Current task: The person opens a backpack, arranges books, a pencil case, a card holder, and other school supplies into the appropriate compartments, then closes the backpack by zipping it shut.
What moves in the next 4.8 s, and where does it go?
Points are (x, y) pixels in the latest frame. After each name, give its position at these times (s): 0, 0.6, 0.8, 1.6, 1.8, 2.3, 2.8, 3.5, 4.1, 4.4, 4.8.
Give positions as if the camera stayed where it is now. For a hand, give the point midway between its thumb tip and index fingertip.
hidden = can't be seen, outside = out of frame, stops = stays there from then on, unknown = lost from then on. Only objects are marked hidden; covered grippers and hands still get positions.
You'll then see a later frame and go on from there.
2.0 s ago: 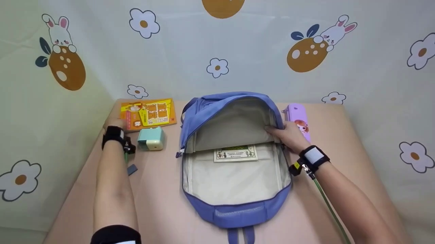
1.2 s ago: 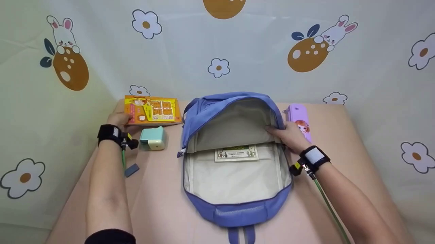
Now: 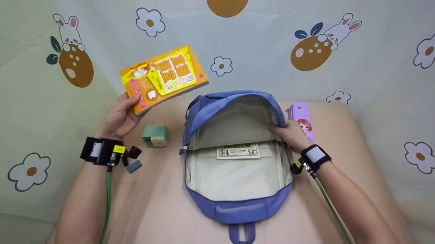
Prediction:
orange and yellow book: (164, 79) (242, 154) (247, 172) (229, 163) (234, 160) (233, 155) (230, 144) (233, 148) stops
blue backpack: (237, 155) (235, 110) (235, 131) (234, 137) (234, 136) (233, 137) (228, 140) (228, 139) (229, 142) (230, 143) (231, 145)
left hand: (139, 93) (203, 149) (216, 171) (212, 172) (215, 169) (221, 163) (224, 147) (230, 159) (184, 114) (177, 133) (186, 143)

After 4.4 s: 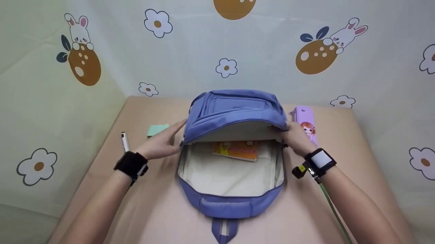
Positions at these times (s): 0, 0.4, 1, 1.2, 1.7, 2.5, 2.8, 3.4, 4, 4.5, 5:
blue backpack: (234, 144) (235, 146) (237, 148) (238, 150) stops
left hand: (181, 133) (190, 143) (195, 142) (194, 145) (194, 155) (185, 146) (185, 144) (183, 146) (181, 149) (178, 165) (178, 167)
right hand: (274, 135) (276, 138) (277, 143) (277, 147) (276, 157) (273, 160) (251, 156) (203, 149) (194, 149) (194, 149) (205, 169)

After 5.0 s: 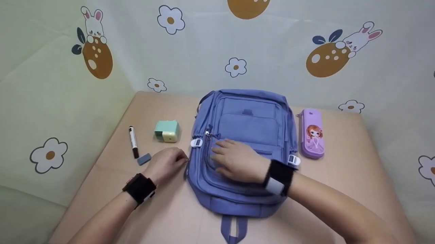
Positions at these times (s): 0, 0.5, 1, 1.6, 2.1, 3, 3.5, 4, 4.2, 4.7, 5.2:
left hand: (184, 163) (184, 163) (182, 173) (184, 184) (185, 184) (191, 197) (208, 201) (220, 207) (212, 202) (214, 184) (225, 181)
right hand: (211, 166) (244, 197) (243, 193) (246, 196) (271, 201) (271, 196) (272, 192) (271, 190) (272, 191) (278, 186) (246, 203)

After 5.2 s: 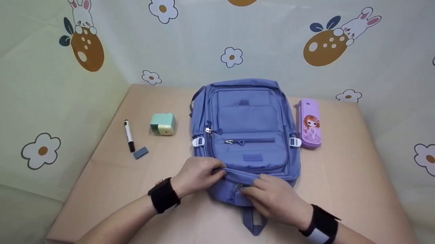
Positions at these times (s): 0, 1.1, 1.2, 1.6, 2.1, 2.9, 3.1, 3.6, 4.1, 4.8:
blue backpack: (245, 142) (245, 142) (245, 140) (246, 138) (246, 138) (245, 138) (244, 136) stops
left hand: (222, 173) (221, 173) (221, 170) (220, 168) (231, 174) (243, 176) (240, 173) (235, 168) (247, 174) (263, 170)
right hand: (243, 194) (241, 191) (241, 189) (252, 188) (256, 191) (264, 185) (273, 182) (286, 176) (281, 179) (285, 177)

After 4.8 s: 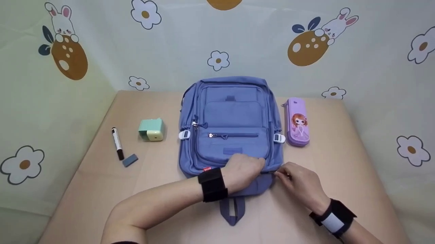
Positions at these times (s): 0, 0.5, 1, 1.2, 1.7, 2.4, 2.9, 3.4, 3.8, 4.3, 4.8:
left hand: (254, 171) (253, 172) (253, 172) (253, 171) (253, 168) (252, 172) (241, 179) (232, 187) (228, 207) (211, 205) (180, 167)
right hand: (276, 176) (287, 162) (285, 159) (285, 155) (284, 139) (280, 136) (264, 156) (245, 175) (246, 161) (240, 175) (246, 176)

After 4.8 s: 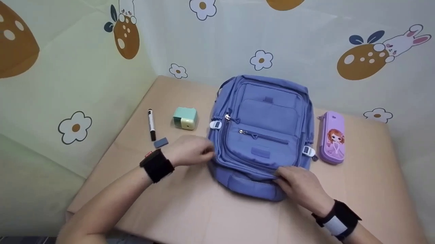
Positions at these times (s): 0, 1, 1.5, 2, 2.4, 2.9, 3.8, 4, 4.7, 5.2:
left hand: (210, 159) (227, 119) (223, 119) (223, 120) (222, 123) (217, 130) (217, 132) (217, 132) (219, 147) (219, 147)
right hand: (273, 181) (242, 132) (229, 119) (227, 133) (229, 131) (227, 130) (223, 152) (224, 154) (223, 150) (224, 157)

